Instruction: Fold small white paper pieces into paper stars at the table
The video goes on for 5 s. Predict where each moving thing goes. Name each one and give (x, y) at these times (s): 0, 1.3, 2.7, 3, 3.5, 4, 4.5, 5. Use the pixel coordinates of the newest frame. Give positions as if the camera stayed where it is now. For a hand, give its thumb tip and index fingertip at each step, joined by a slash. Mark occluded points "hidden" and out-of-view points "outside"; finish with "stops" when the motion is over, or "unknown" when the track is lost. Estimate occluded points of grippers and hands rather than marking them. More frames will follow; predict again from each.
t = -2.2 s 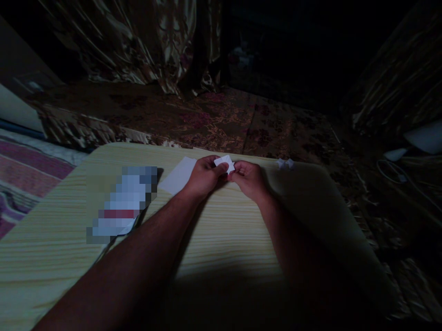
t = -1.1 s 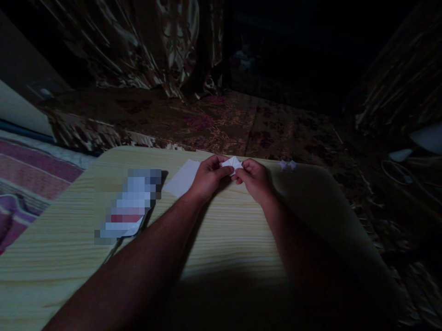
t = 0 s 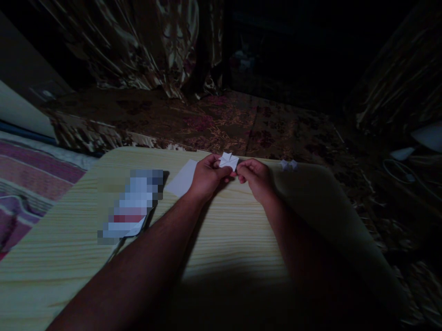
white folded paper piece: (229, 163) (229, 164) (230, 184) (233, 186) (234, 188) stops
left hand: (235, 169)/(228, 162) (233, 169)/(228, 170) (234, 177)/(232, 180) (235, 180)/(233, 182) (237, 183)/(234, 182) stops
right hand: (237, 166)/(239, 168) (234, 172)/(237, 166) (236, 177)/(236, 175) (238, 177)/(238, 176) (239, 178)/(238, 176) (239, 179)/(239, 176) (237, 177)/(239, 176) (236, 175)/(237, 175)

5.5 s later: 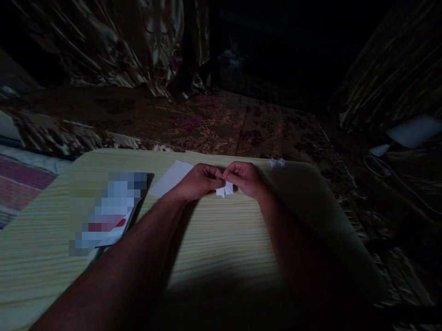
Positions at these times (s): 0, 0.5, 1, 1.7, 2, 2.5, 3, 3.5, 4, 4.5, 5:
white folded paper piece: (225, 188) (225, 189) (225, 189) (221, 172) (219, 170) (219, 171) (220, 171) (220, 171) (219, 171) (220, 168) (222, 165)
left hand: (227, 183)/(224, 184) (227, 184)/(224, 185) (227, 183)/(223, 185) (227, 175)/(223, 176) (225, 173)/(223, 173) (225, 175)/(223, 174) (225, 175)/(223, 175) (226, 175)/(223, 175) (228, 174)/(224, 175) (230, 175)/(225, 174) (226, 172)/(222, 171)

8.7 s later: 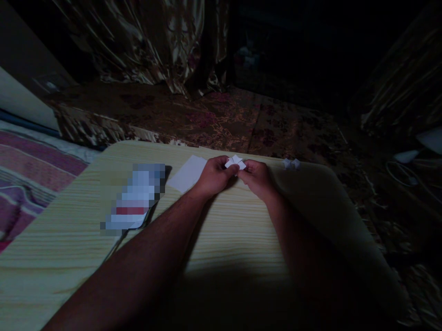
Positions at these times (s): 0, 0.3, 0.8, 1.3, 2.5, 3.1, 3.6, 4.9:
right hand: (237, 171)/(241, 174) (238, 170)/(242, 173) (242, 168)/(246, 171) (243, 167)/(247, 164) (240, 166)/(242, 166) (240, 167)/(240, 166) (240, 167)/(237, 170) (239, 165)/(238, 170)

